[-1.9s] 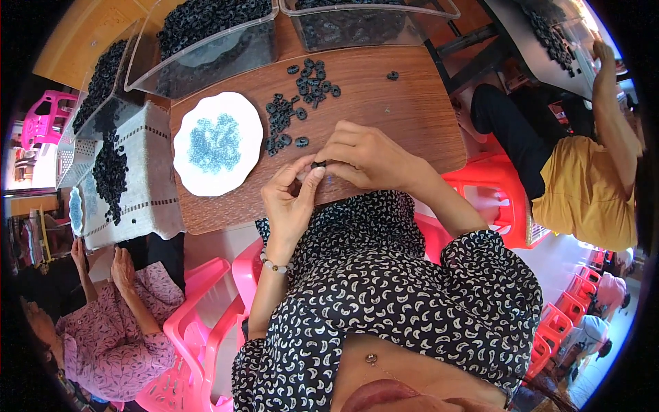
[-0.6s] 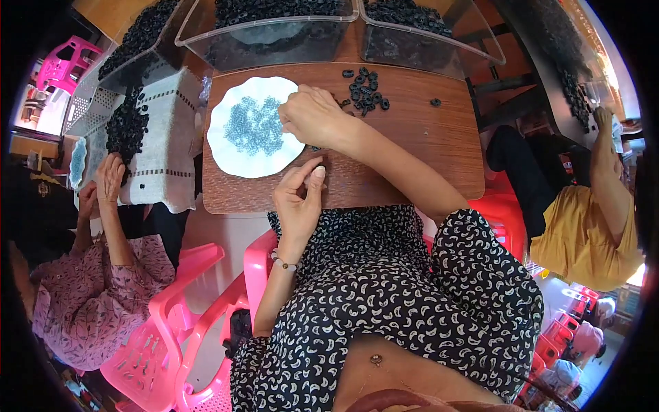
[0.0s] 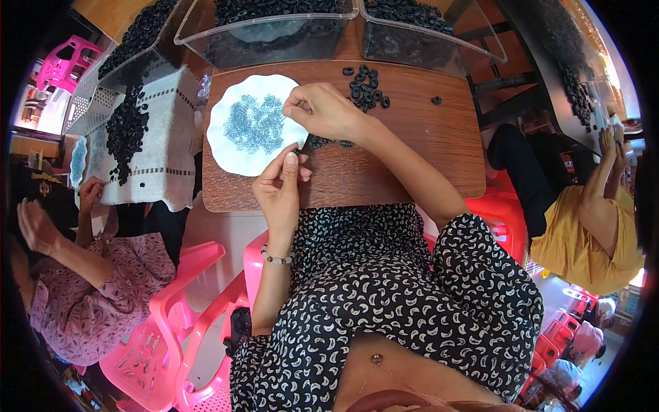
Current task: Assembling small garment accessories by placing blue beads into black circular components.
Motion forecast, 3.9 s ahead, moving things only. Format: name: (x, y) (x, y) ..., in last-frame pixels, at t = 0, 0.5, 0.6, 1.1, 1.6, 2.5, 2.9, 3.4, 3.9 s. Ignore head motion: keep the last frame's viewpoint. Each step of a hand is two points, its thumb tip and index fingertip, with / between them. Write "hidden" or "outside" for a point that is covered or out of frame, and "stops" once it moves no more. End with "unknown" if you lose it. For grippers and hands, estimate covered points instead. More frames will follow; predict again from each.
black oval plastic housing: (295, 152) (289, 151) (292, 151) (300, 152) (309, 152) (329, 168) (337, 175) (344, 180) (343, 174)
small blue coil bead: hidden (297, 143) (297, 143) (307, 145) (314, 143) hidden hidden hidden hidden
left hand: (293, 156)/(296, 143) (289, 156)/(282, 138) (292, 157)/(284, 139) (299, 156)/(296, 140) (311, 157)/(305, 142) (345, 182)/(348, 164) (342, 180)/(340, 163) (351, 184)/(346, 167) (348, 180)/(344, 162)
right hand: (285, 112)/(291, 110) (298, 135)/(295, 137) (300, 138)/(299, 139) (313, 139)/(312, 143) (321, 141)/(321, 145) (350, 179)/(355, 177) (377, 118)/(378, 114) (374, 113)/(376, 105) (372, 136)/(376, 129)

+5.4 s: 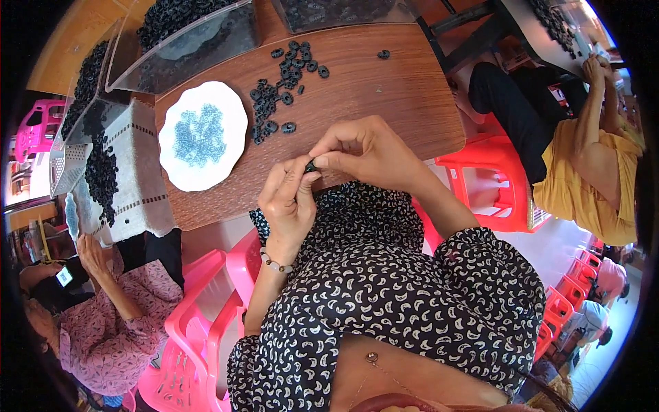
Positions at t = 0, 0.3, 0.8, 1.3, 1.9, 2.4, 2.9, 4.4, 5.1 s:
black oval plastic housing: (311, 167) (313, 164) (322, 168) (319, 154) hidden hidden hidden hidden hidden
black oval plastic housing: (312, 66) (312, 66) (312, 66) (312, 66) (312, 66) (312, 66) (312, 66) (283, 166) (285, 166)
left hand: (311, 171)/(308, 154) (316, 168)/(314, 151) (321, 173)/(323, 155) (328, 166)/(318, 146) (290, 149)/(292, 145) (300, 151)/(300, 144) (303, 152)/(301, 145) (299, 168)/(286, 153) (301, 168)/(290, 153)
right hand: (318, 164)/(316, 160) (320, 150)/(311, 151) (332, 157)/(309, 171) (326, 146)/(312, 165) (329, 6)/(341, 8) (312, 73)/(313, 66) (316, 72)/(325, 56) (274, 106)/(269, 102) (235, 130)/(232, 123)

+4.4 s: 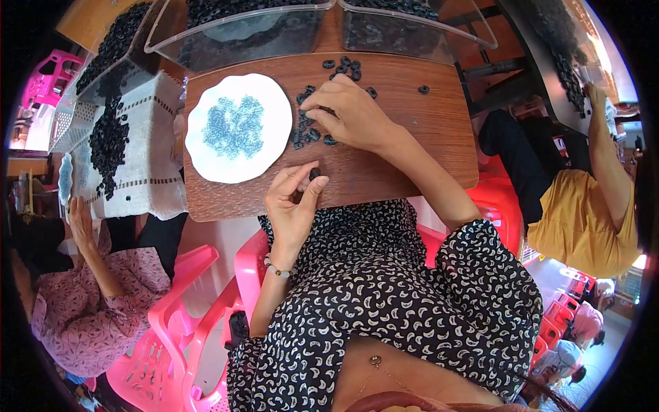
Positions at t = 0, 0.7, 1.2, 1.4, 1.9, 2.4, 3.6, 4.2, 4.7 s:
black oval plastic housing: (314, 174) (317, 174) (316, 173) (305, 169) (260, 141) (296, 159) (309, 160) (330, 176) (322, 166)
small blue coil bead: hidden hidden hidden (257, 120) (271, 119) (300, 152) hidden hidden hidden
small black plastic insert: (345, 105) (345, 105) (345, 105) (345, 105) (345, 105) (345, 105) (345, 105) (345, 105) (345, 122)
left hand: (326, 179)/(316, 162) (327, 178)/(319, 162) (327, 178)/(319, 162) (309, 173)/(306, 158) (272, 147)/(257, 126) (302, 166)/(295, 146) (295, 164)/(309, 154) (322, 179)/(323, 164) (320, 171)/(322, 156)
right hand: (313, 114)/(308, 110) (266, 129)/(264, 121) (271, 125)/(270, 116) (262, 121)/(267, 113) (270, 121)/(276, 137) (303, 151)/(317, 157) (318, 167)/(322, 155) (338, 181)/(332, 168) (336, 116)/(351, 109)

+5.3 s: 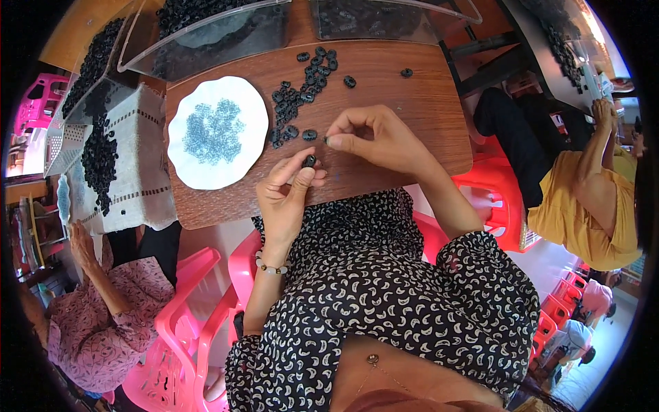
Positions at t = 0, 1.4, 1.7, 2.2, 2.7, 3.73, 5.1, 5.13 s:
black oval plastic housing: (309, 162) (319, 172) (321, 174) (325, 179) (315, 171) (317, 171) (326, 174) (326, 174)
small black plastic insert: (326, 140) (334, 171) (335, 173) (334, 178) (327, 167) (329, 168) (337, 172) (337, 172)
left hand: (313, 169)/(314, 149) (322, 177)/(321, 160) (322, 180)/(324, 163) (325, 184)/(328, 169) (320, 175)/(321, 160) (322, 176)/(320, 160) (325, 177)/(328, 163) (326, 177)/(329, 164)
right hand: (332, 143)/(332, 140) (337, 175)/(343, 171) (338, 177)/(343, 172) (338, 180)/(343, 174) (332, 170)/(334, 165) (335, 171)/(336, 168) (342, 175)/(341, 171) (343, 175)/(342, 171)

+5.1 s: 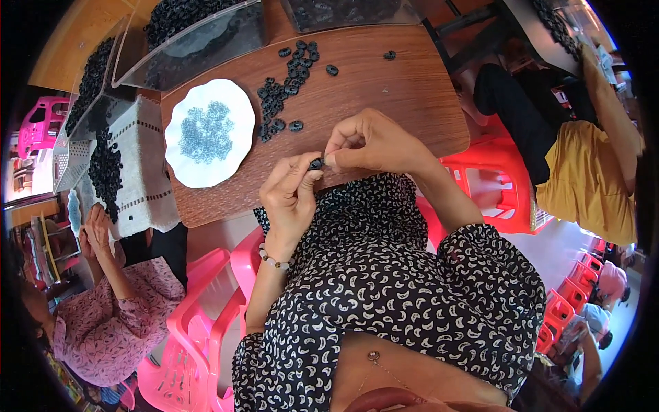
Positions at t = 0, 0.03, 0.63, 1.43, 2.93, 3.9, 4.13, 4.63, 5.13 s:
left hand: (316, 167)/(317, 153) (317, 167)/(318, 154) (316, 169)/(318, 155) (319, 165)/(312, 151) (322, 165)/(319, 149) (322, 170)/(322, 155) (324, 172)/(323, 156) (320, 171)/(318, 156) (329, 174)/(327, 155)
right hand: (331, 164)/(331, 160) (332, 164)/(332, 160) (326, 160)/(329, 157) (329, 160)/(322, 150) (331, 157)/(331, 157) (333, 161)/(335, 163) (331, 162)/(336, 163) (329, 159)/(326, 158) (336, 152)/(317, 175)

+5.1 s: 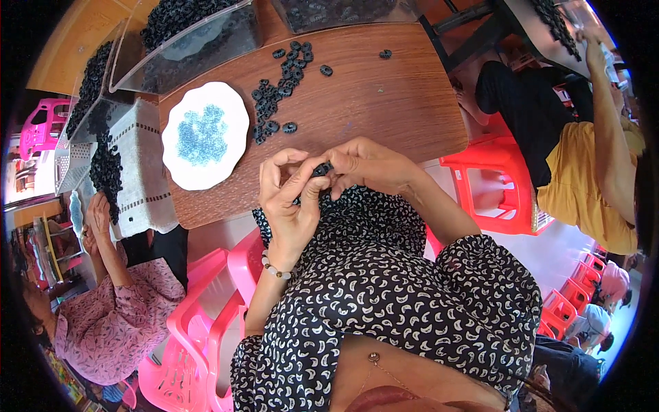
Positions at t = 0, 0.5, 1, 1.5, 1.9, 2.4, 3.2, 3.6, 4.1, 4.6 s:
black oval plastic housing: hidden hidden hidden hidden hidden hidden (283, 152) (275, 161) (266, 164) (241, 169)
left hand: (324, 176)/(322, 157) (327, 177)/(324, 162) (323, 170)/(311, 148) (303, 155)/(302, 141) (307, 159)/(310, 146) (310, 160)/(313, 147) (287, 155)/(285, 138) (276, 165)/(280, 150) (267, 167)/(274, 152) (227, 172)/(248, 152)
right hand: (330, 154)/(313, 177) (334, 164)/(307, 179) (325, 137)/(319, 147) (311, 58)/(319, 49) outside (296, 97)/(299, 85) (297, 153)/(287, 140) (245, 123)/(243, 117) (239, 119)/(239, 115) (237, 139)/(242, 138)

